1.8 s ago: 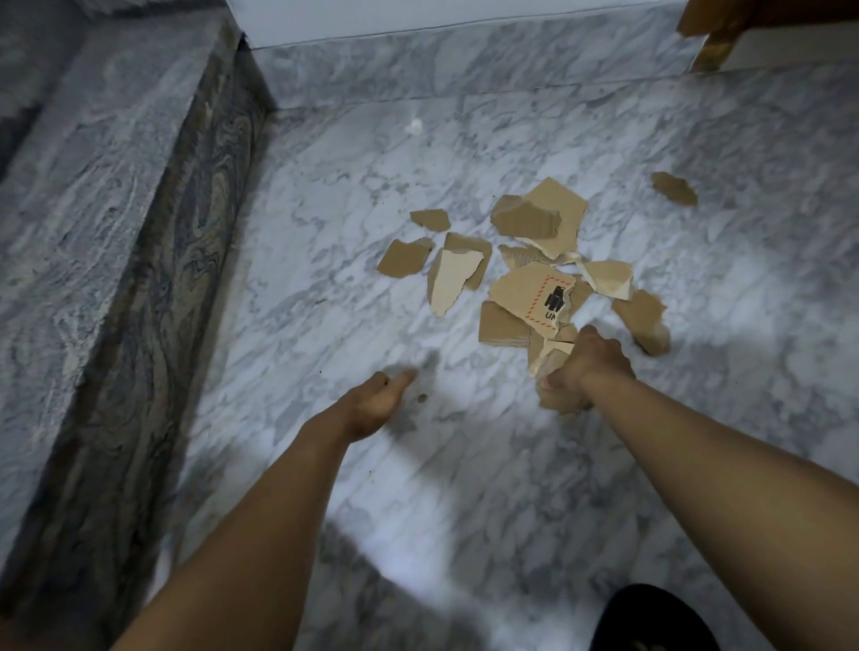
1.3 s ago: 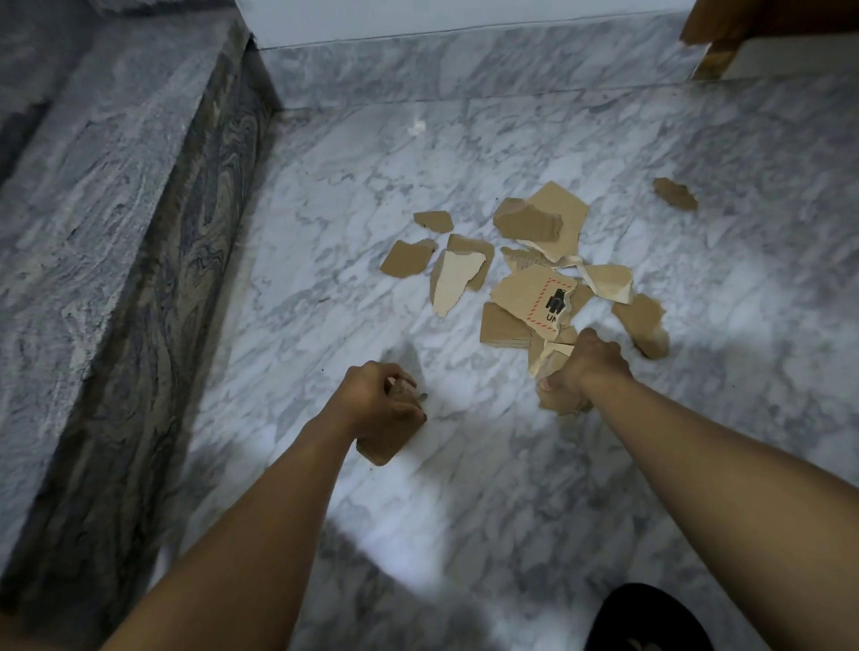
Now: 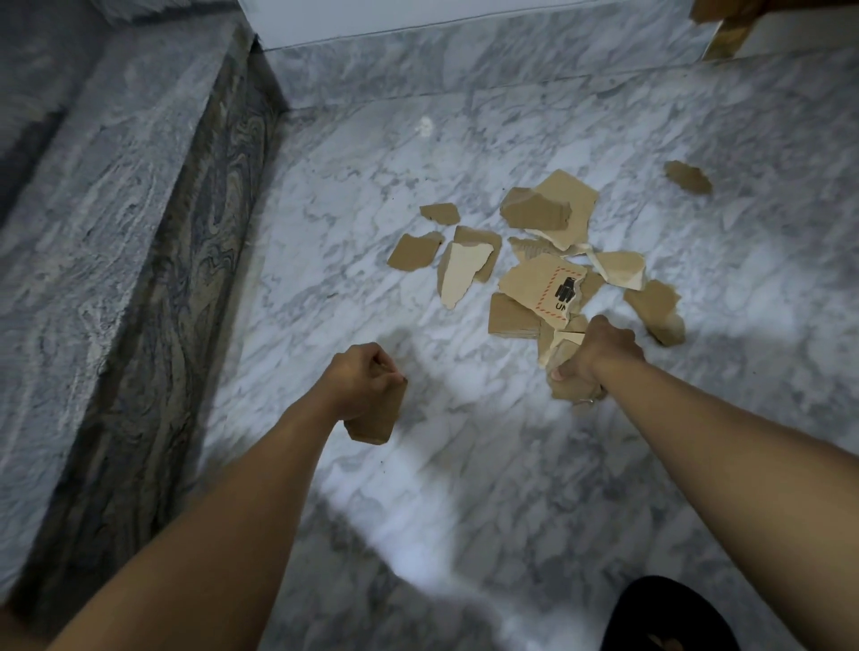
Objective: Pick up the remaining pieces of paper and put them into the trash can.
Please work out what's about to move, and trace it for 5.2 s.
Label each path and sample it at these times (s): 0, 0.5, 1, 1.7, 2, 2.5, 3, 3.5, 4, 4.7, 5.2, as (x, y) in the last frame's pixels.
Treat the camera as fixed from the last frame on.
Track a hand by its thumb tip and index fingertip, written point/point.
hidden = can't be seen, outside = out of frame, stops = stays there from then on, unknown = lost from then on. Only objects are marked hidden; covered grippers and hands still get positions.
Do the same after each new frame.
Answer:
bunch of torn cardboard scraps with black print: (376, 415) (459, 316) (532, 283) (541, 298) (524, 273) (439, 294) (432, 302) (396, 329) (398, 309) (466, 289) (443, 245)
bunch of torn brown cardboard scraps: (572, 368) (603, 375) (643, 300) (631, 292) (638, 267) (539, 338) (546, 356) (509, 299) (500, 287) (550, 277) (544, 262)
left hand: (398, 372)/(393, 371) (474, 274)/(469, 282) (568, 262)/(540, 250) (562, 293)/(544, 251) (549, 257)/(532, 250) (465, 286)/(448, 269) (471, 290)/(462, 268) (409, 333)/(421, 296) (421, 308)/(413, 280) (483, 299)/(501, 260) (462, 248)/(448, 229)
right hand: (548, 374)/(594, 336) (583, 396)/(610, 384) (623, 284)/(643, 273) (603, 283)/(637, 263) (608, 251)/(641, 234) (523, 353)/(570, 337) (512, 355)/(549, 345) (497, 326)/(511, 288) (486, 311)/(502, 300) (530, 300)/(543, 270) (537, 298)/(545, 276)

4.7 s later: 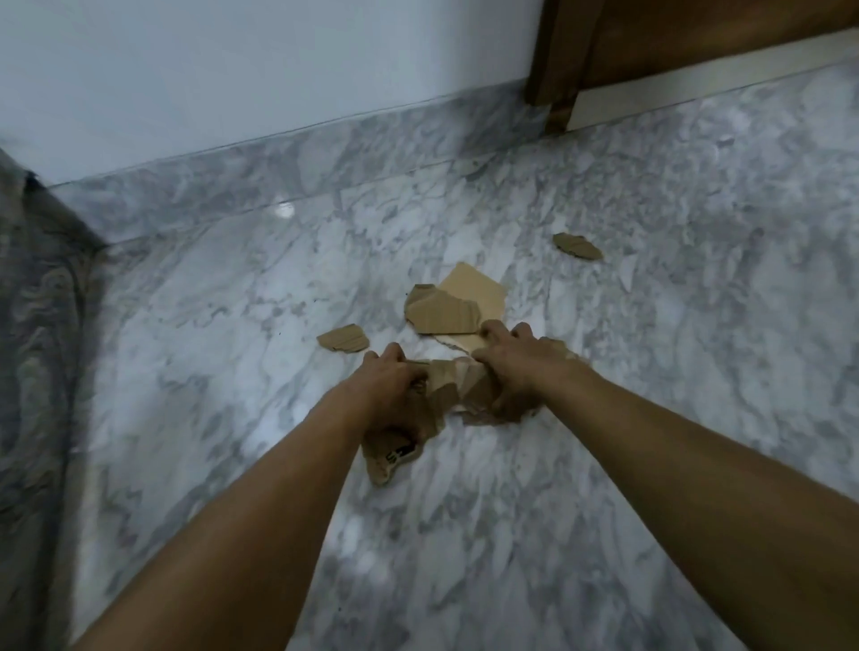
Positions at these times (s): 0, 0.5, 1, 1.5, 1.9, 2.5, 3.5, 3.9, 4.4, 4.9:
bunch of torn cardboard scraps with black print: (403, 427) (362, 386) (359, 383) (374, 401) (375, 415) (419, 469) (425, 448) (386, 438) (409, 431) (539, 489)
bunch of torn brown cardboard scraps: (491, 387) (482, 374) (465, 352) (523, 354) (615, 450) (605, 491) (600, 487) (579, 326) (553, 299) (620, 333)
left hand: (428, 437)/(431, 377) (386, 385)/(362, 363) (383, 374)/(355, 350) (403, 402)/(391, 353) (409, 403)/(376, 388) (460, 468)/(427, 441) (467, 442)/(439, 394) (420, 432)/(397, 375) (440, 423)/(416, 400) (562, 479)/(576, 415)
right hand: (481, 423)/(479, 376) (490, 422)/(486, 386) (450, 382)/(470, 330) (489, 354)/(510, 335) (582, 462)/(593, 427) (566, 483)/(605, 424) (563, 478)/(584, 428) (549, 314)/(576, 287) (531, 272)/(572, 272) (595, 322)/(612, 284)

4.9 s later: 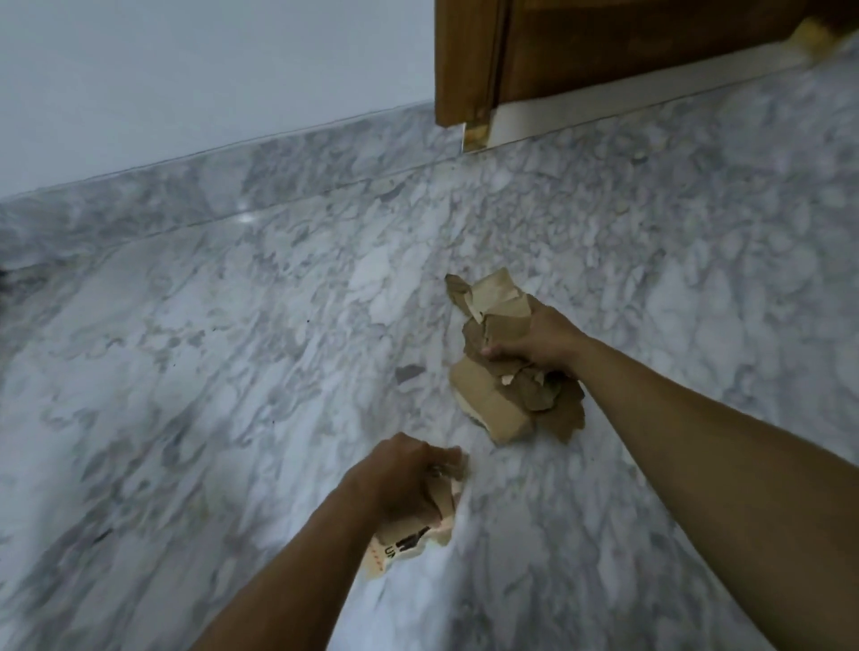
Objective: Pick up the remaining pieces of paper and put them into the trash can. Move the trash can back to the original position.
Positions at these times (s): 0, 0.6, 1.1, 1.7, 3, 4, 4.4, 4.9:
bunch of torn cardboard scraps with black print: (416, 521) (404, 512) (373, 417) hidden hidden hidden hidden hidden
bunch of torn brown cardboard scraps: (510, 360) (488, 375) (520, 394) hidden hidden hidden hidden hidden
left hand: (438, 511)/(461, 444) (436, 498)/(412, 473) (407, 394)/(378, 390) unknown
right hand: (478, 351)/(510, 308) (460, 352)/(492, 344) (507, 357)/(523, 366) unknown

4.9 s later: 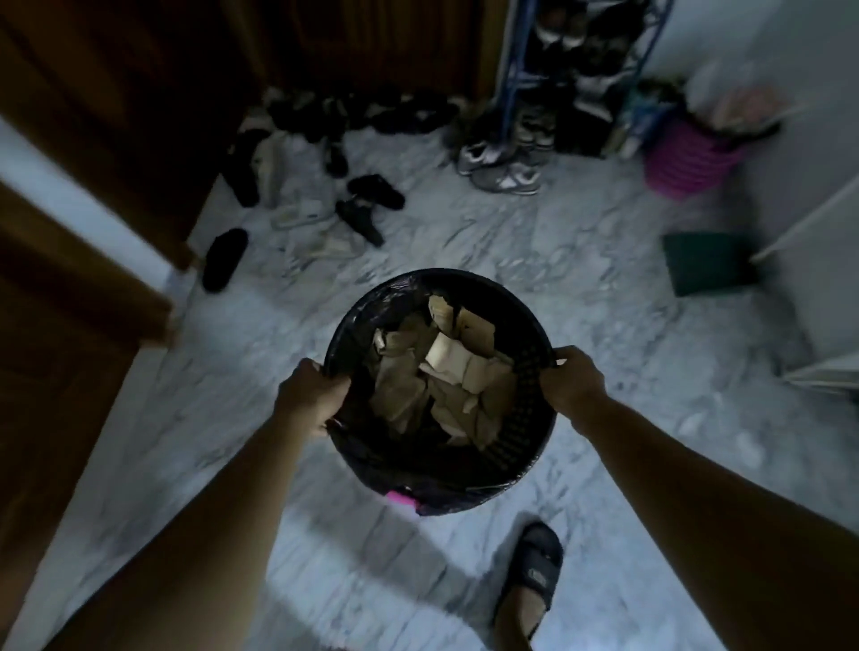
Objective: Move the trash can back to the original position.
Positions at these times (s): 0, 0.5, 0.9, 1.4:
bunch of torn cardboard scraps with black print: (400, 380) (756, 286) (796, 268) (767, 289)
bunch of torn brown cardboard scraps: (454, 370) (813, 302) (843, 283) (800, 299)
pink trash can with black liner: (440, 389) (679, 336) (723, 336) (714, 344)
left hand: (349, 376)/(328, 381) (709, 242)/(686, 253) (772, 238)/(742, 246) (756, 266)/(731, 269)
right hand: (545, 371)/(546, 359) outside outside (854, 322)/(855, 331)

